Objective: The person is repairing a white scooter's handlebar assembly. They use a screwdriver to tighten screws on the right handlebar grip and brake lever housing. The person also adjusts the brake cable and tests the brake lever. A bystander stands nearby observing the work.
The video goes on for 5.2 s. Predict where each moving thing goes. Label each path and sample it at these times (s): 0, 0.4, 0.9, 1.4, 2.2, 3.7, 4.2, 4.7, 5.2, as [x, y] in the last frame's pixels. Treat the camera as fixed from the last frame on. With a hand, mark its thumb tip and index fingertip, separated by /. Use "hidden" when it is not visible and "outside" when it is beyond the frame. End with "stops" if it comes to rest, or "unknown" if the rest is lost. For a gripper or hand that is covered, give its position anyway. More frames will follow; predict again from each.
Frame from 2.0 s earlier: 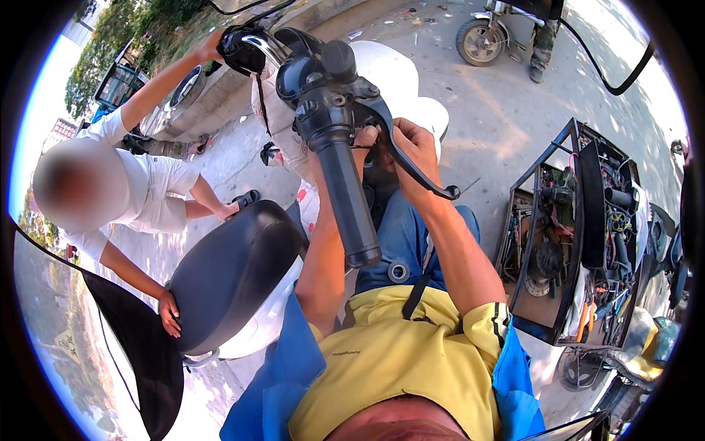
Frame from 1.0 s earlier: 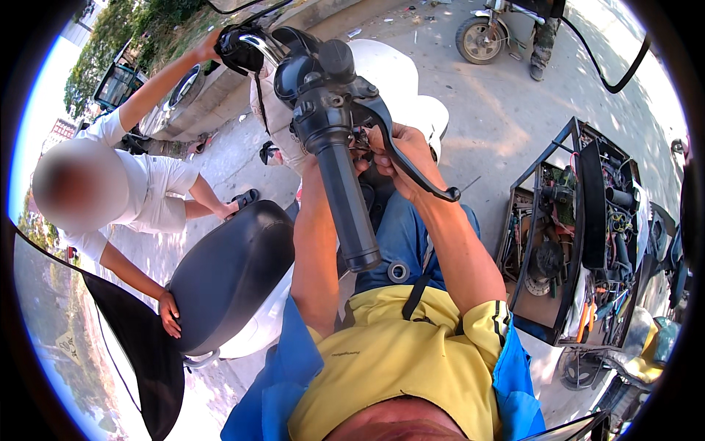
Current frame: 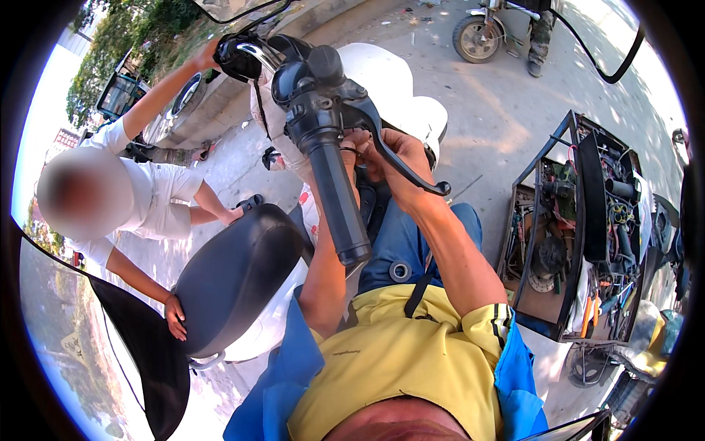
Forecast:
left hand: [348, 145]/[354, 133] [336, 147]/[352, 130] [351, 137]/[343, 133] [347, 139]/[344, 127] [352, 140]/[348, 133] [345, 130]/[332, 123] [348, 131]/[342, 125] [346, 132]/[344, 122] [341, 124]/[338, 115]
right hand: [362, 143]/[359, 146] [367, 131]/[362, 143] [361, 132]/[359, 145] [359, 130]/[350, 139] [353, 113]/[350, 119] [361, 109]/[353, 114] [361, 120]/[352, 115] [358, 117]/[350, 118] [353, 113]/[344, 112]

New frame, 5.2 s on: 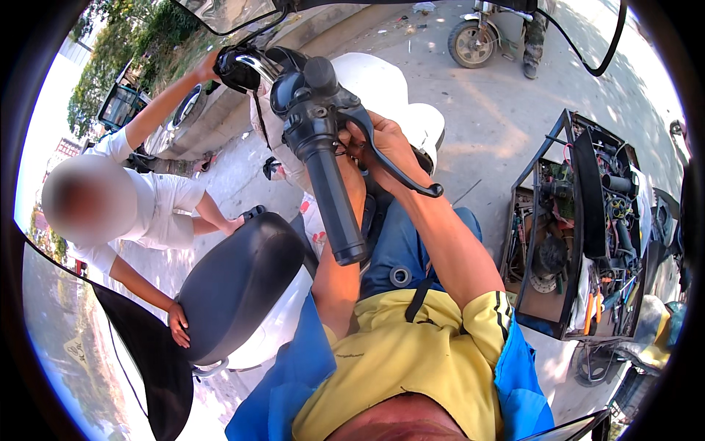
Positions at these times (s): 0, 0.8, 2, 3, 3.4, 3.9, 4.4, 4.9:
roll of black electrical tape: [401, 277] [401, 277] [401, 277] [400, 277] [398, 277] [395, 251] [393, 246] [392, 244]
left hand: [339, 132]/[336, 123] [341, 143]/[328, 140] [352, 130]/[348, 123] [348, 153]/[344, 146] [373, 247]/[372, 239] [392, 264]/[388, 254] stops
right hand: [350, 120]/[341, 120] [351, 117]/[342, 126] [362, 120]/[352, 120] [412, 285]/[408, 275] [406, 284]/[406, 276] [398, 267]/[401, 256] [401, 265]/[403, 251] [400, 261]/[402, 248]

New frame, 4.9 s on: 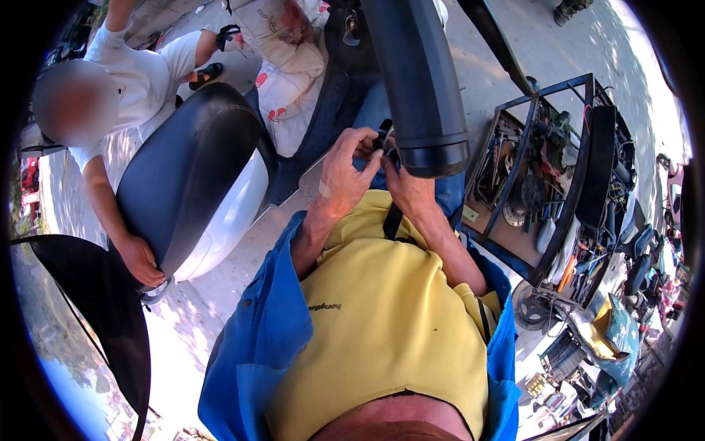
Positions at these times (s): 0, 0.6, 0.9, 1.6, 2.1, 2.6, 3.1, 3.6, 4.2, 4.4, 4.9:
roll of black electrical tape: [384, 135] [385, 133] [384, 135] [378, 138] [400, 138] [427, 140] [466, 96] outside hidden hidden hidden
left hand: [376, 153]/[373, 144] [374, 150]/[372, 143] [369, 145]/[368, 135] [370, 156]/[363, 148] [373, 148]/[371, 143] [363, 127]/[358, 127] [389, 2]/outside outside outside outside outside
right hand: [386, 157]/[391, 141] [388, 156]/[393, 138] [392, 156]/[391, 139] [389, 162]/[389, 144] [390, 159]/[394, 142] [392, 137]/[396, 124] [448, 5]/[434, 12] outside outside outside outside

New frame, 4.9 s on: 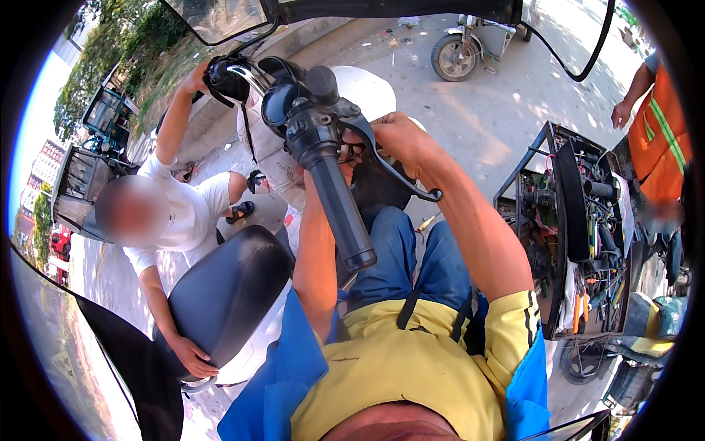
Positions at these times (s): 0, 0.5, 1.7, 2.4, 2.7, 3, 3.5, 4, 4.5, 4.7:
roll of black electrical tape: hidden hidden [385, 162] [366, 163] [359, 164] hidden hidden hidden hidden [377, 143]
left hand: [312, 138]/[334, 123] [316, 140]/[331, 127] [349, 152]/[339, 142] [331, 153]/[325, 143] [329, 155]/[321, 145] [327, 154]/[326, 144] [333, 154]/[327, 140] [362, 163]/[338, 137] [345, 178]/[338, 168] [346, 178]/[340, 167]
right hand: [348, 134]/[354, 145] [341, 138]/[350, 148] [364, 139]/[359, 148] [362, 148]/[360, 151] [355, 146]/[353, 143] [349, 149]/[346, 149] [349, 144]/[354, 129] [350, 147]/[344, 138] [349, 149]/[347, 139] [355, 151]/[359, 133]

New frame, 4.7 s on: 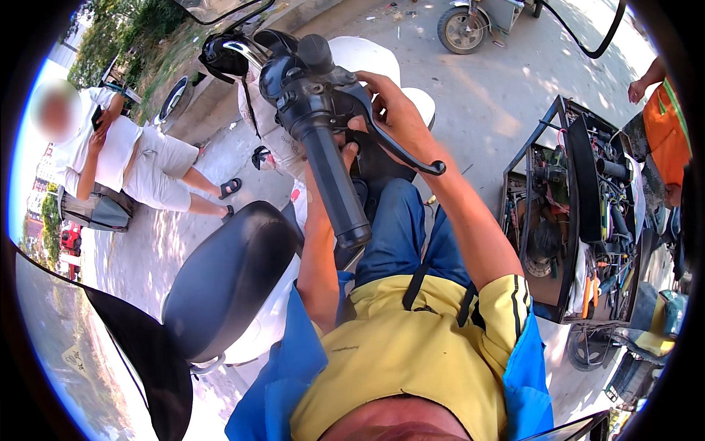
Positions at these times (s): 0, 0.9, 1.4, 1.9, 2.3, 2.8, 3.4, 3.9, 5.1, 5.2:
roll of black electrical tape: [379, 108] [370, 164] [430, 128] [617, 211] [617, 220] stops
left hand: [350, 147]/[343, 137] [356, 141]/[355, 138] [339, 124]/[339, 123] [346, 130]/[332, 125] [335, 135]/[313, 131] [323, 120]/[306, 114] [320, 114]/[310, 103] [323, 109]/[310, 97] [332, 120]/[324, 113] [335, 118]/[325, 111]
right hand: [358, 118]/[361, 100] [364, 141]/[363, 156] [431, 137]/[431, 139] [618, 211]/[626, 207] [385, 146]/[386, 131] [352, 120]/[349, 107] [354, 112]/[347, 99] [349, 107]/[339, 106] [347, 113]/[344, 102] [349, 114]/[346, 102]

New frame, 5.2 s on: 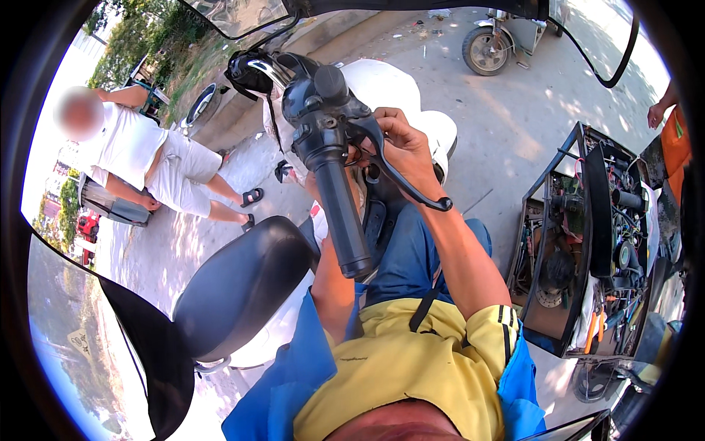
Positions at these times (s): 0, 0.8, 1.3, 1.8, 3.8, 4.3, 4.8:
left hand: [352, 146]/[342, 138] [359, 155]/[335, 131] [354, 143]/[336, 132] [356, 144]/[350, 136] [364, 134]/[361, 127] [398, 136]/[393, 130] [404, 139]/[392, 128]
right hand: [365, 143]/[362, 131] [377, 150]/[373, 140] [378, 142]/[377, 133] [369, 119]/[359, 128] [398, 147]/[391, 154] [444, 151]/[437, 163] [405, 319]/[448, 262]

